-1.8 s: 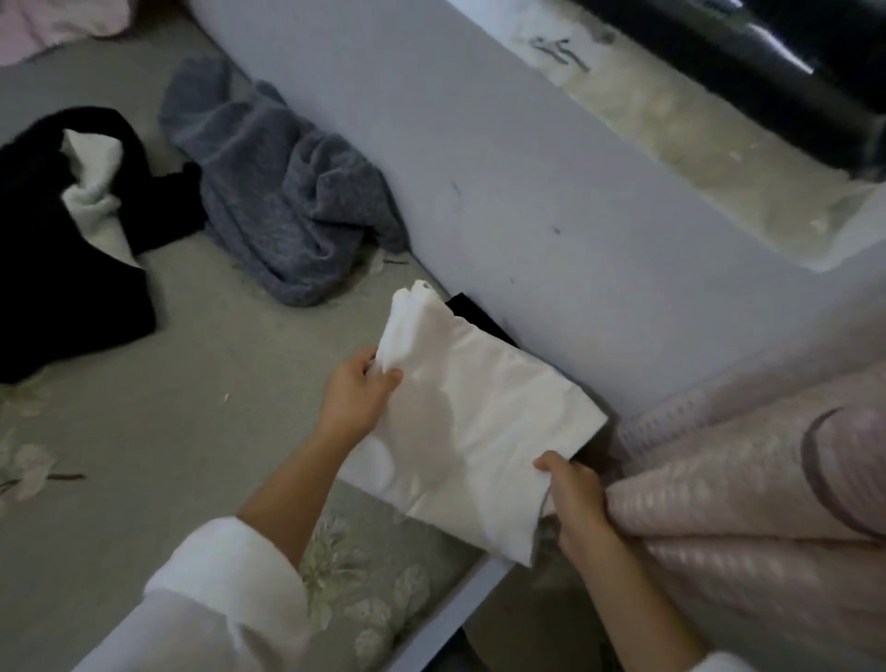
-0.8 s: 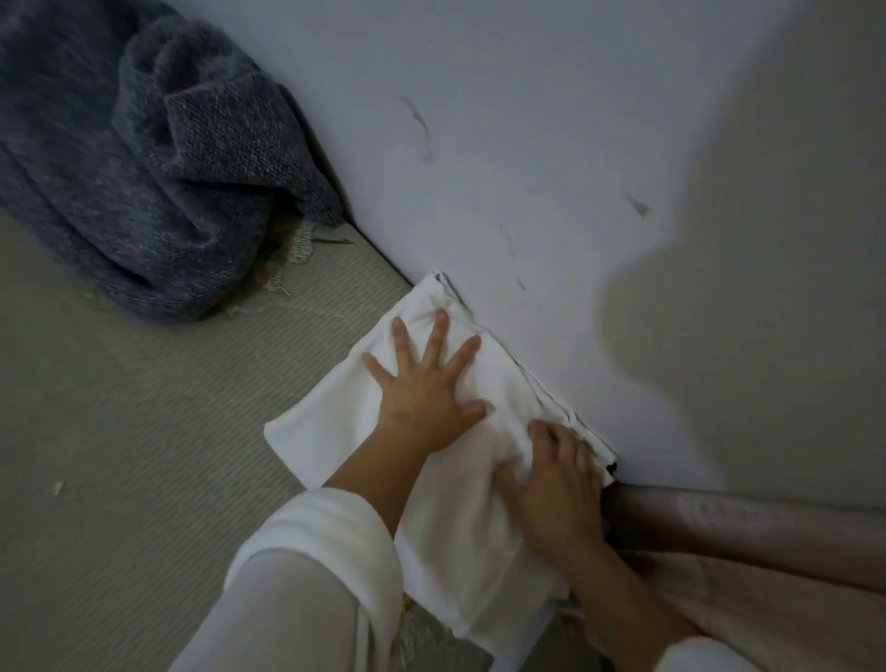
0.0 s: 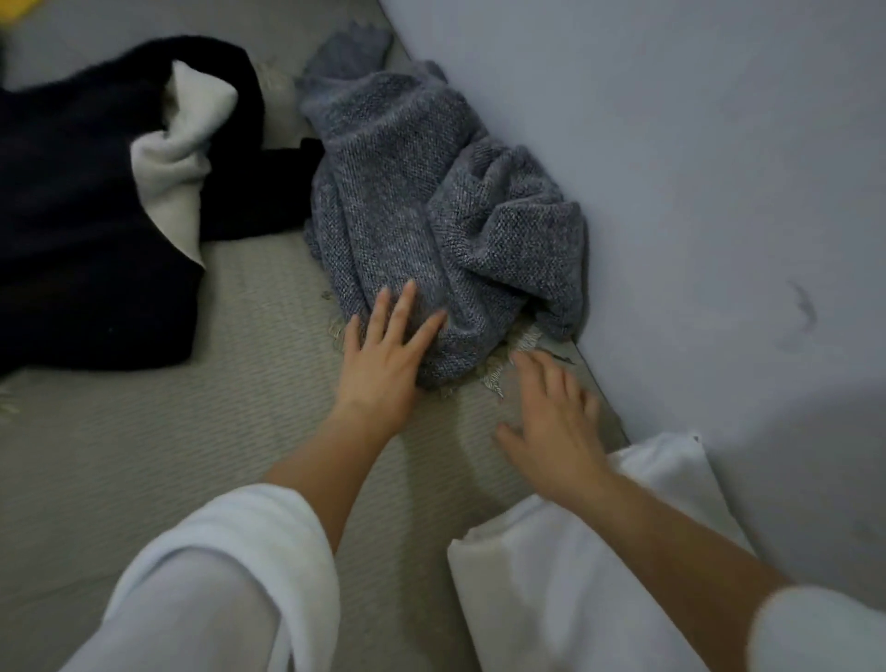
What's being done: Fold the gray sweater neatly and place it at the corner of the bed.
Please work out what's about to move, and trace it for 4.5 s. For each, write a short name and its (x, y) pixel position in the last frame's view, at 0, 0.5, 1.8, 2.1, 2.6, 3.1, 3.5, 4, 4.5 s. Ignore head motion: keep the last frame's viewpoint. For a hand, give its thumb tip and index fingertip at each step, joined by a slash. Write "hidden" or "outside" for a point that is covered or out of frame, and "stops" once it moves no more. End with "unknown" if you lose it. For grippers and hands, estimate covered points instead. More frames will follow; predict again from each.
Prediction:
gray knit zip sweater: (436, 222) (405, 286) hidden hidden hidden hidden hidden hidden outside
left hand: (415, 371)/(435, 302) (349, 456)/(320, 469) unknown
right hand: (494, 417)/(516, 341) (446, 425)/(439, 396) unknown

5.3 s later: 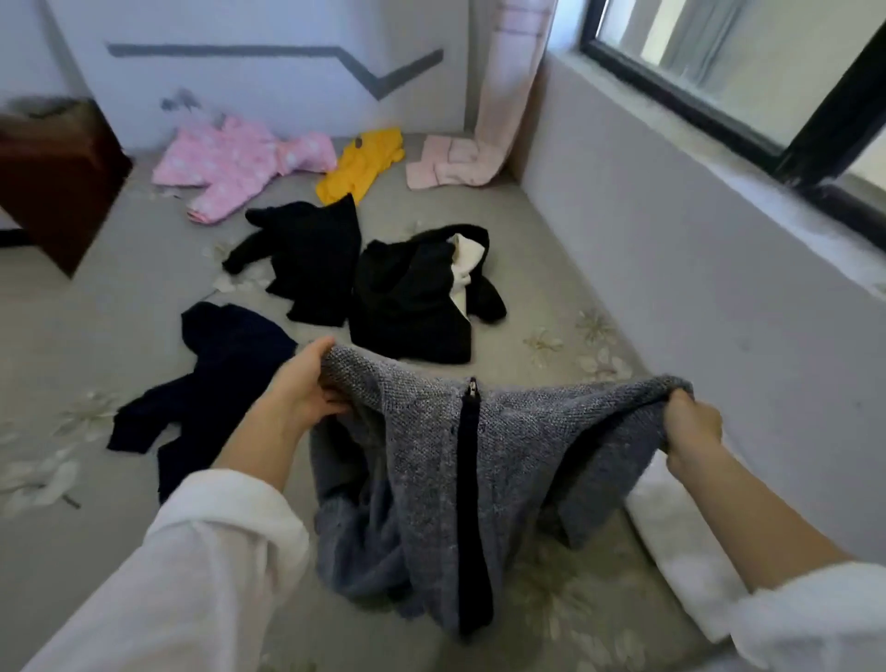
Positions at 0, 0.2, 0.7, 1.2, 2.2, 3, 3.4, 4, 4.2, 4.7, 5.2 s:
gray knit zip sweater: (464, 478) (433, 381) (394, 308) (401, 499) (412, 538) (399, 489) (406, 487) (422, 489) (421, 491) (442, 484) (442, 481)
left hand: (340, 334)/(352, 351) (256, 192)/(285, 206) (107, 310)/(148, 296) (312, 613)/(322, 603) outside (393, 556)/(385, 518) (385, 604)/(365, 562) (465, 489)/(449, 457) (459, 491)/(437, 462) (570, 549)/(554, 508) (606, 582)/(571, 528)
right hand: (673, 393)/(666, 400) (656, 263)/(649, 247) (667, 265)/(651, 263) (554, 531)/(575, 518) outside (440, 545)/(446, 517) (472, 585)/(483, 586) (591, 472)/(589, 469) (612, 439)/(612, 438) (579, 430)/(581, 430) (512, 351)/(511, 339)

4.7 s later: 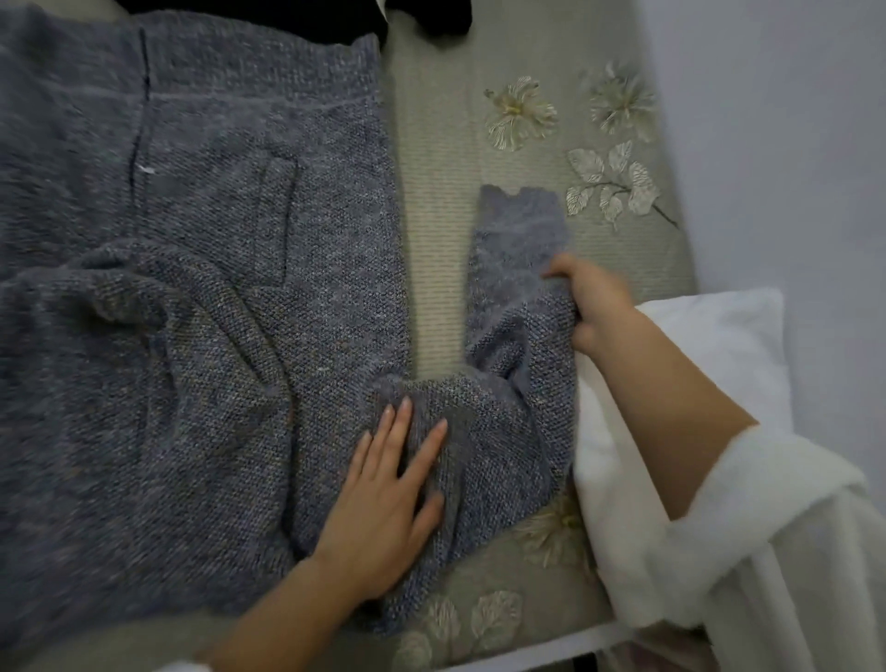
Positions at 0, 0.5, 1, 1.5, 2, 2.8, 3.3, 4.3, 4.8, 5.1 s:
gray knit zip sweater: (201, 333) (116, 335) (132, 353) (171, 320) (169, 316) (157, 329) (136, 346) outside outside (16, 335)
left hand: (444, 484)/(436, 414) (485, 565)/(459, 449) (413, 530)/(405, 554) (261, 194)/(263, 219) (74, 200)/(102, 198) (156, 228)/(76, 147) (264, 375)/(259, 311) outside outside outside
right hand: (532, 279)/(537, 280) outside (432, 346)/(416, 342) (411, 368)/(410, 347) (387, 361)/(389, 321) (394, 383)/(411, 334) (308, 439)/(338, 361) outside outside outside

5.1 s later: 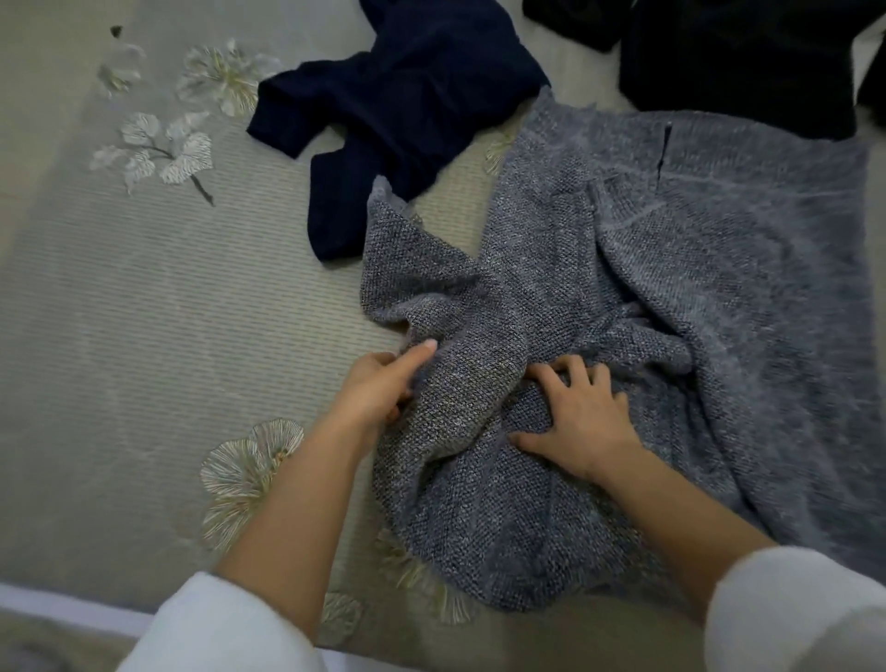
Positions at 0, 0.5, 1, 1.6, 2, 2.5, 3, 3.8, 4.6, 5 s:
gray knit zip sweater: (644, 360) (655, 366) (691, 374) (718, 371) (680, 371) (692, 368) (685, 368) (683, 385) (781, 566) outside
left hand: (435, 341)/(420, 360) (312, 272)/(323, 272) (755, 432)/(738, 409) (624, 463)/(649, 401) (563, 498)/(645, 417) (647, 458)/(605, 432) (576, 447)/(514, 378) (590, 613)/(605, 513) outside outside
right hand: (506, 433)/(530, 366) (507, 435)/(526, 368) (769, 380)/(755, 374) (702, 220)/(668, 221) (761, 336)/(757, 339) (749, 336)/(838, 292) (617, 411)/(637, 344) (735, 664)/(784, 559) outside outside

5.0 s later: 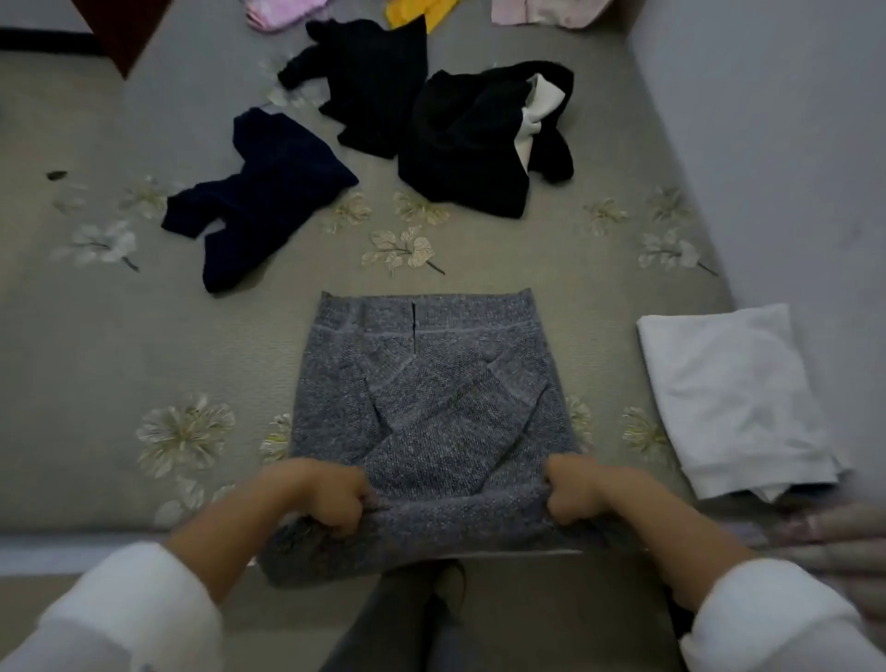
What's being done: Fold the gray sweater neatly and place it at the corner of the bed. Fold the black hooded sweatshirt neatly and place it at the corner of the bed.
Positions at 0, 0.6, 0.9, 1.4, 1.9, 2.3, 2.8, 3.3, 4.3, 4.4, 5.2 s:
gray knit zip sweater: (436, 436) (429, 384) (433, 373) (435, 365) (435, 369) (438, 380) (503, 348) (721, 375) (739, 401) (730, 400) (730, 390)
left hand: (334, 526)/(346, 526) (345, 311)/(360, 313) (355, 281)/(362, 276) (408, 334)/(399, 308) (381, 326)/(369, 300) (341, 346)/(309, 350) (435, 314)/(416, 287) (687, 274)/(692, 251) (782, 368)/(825, 324) (766, 369)/(794, 321) (673, 324)/(673, 302)
right hand: (557, 508)/(564, 504) (502, 314)/(504, 307) (494, 290)/(490, 282) (446, 330)/(459, 308) (487, 327)/(486, 307) (511, 349)/(526, 350) (579, 348)/(594, 343) (822, 432)/(844, 435) (779, 400)/(823, 401) (772, 399)/(810, 398) (723, 354)/(747, 344)

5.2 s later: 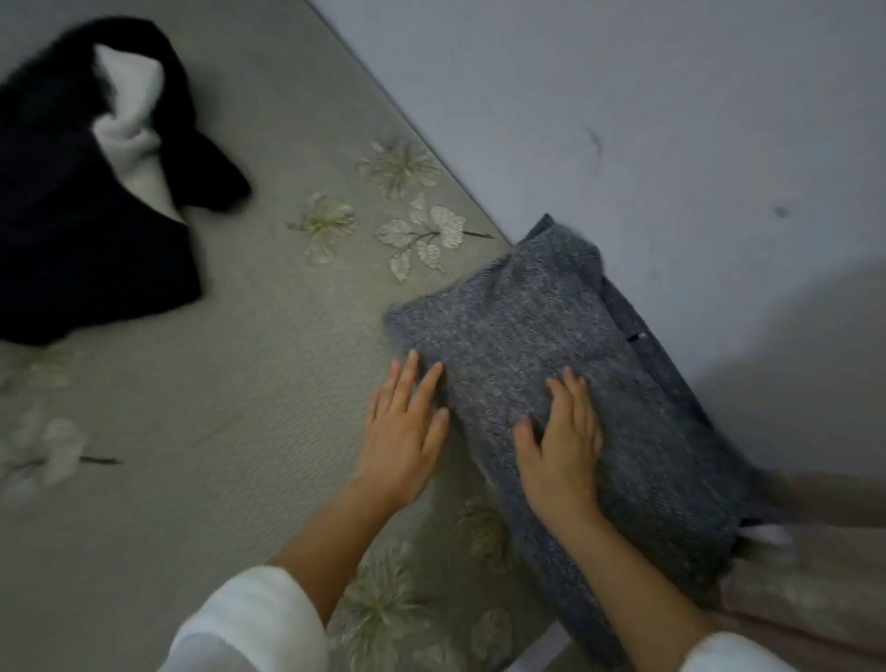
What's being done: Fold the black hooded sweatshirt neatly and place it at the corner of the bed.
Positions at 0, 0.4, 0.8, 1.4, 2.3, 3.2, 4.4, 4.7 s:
black sweatshirt with cream hood: (97, 187) (97, 187) (97, 187) (117, 245) (158, 501) outside (183, 664) (221, 651)
left hand: (445, 405)/(435, 358) (133, 503)/(112, 474) (50, 493)/(19, 469) (50, 495)/(14, 468) outside outside outside outside
right hand: (525, 412)/(548, 372) (260, 495)/(274, 429) (172, 376)/(173, 333) (143, 375)/(147, 363) (237, 580)/(279, 584) outside unknown

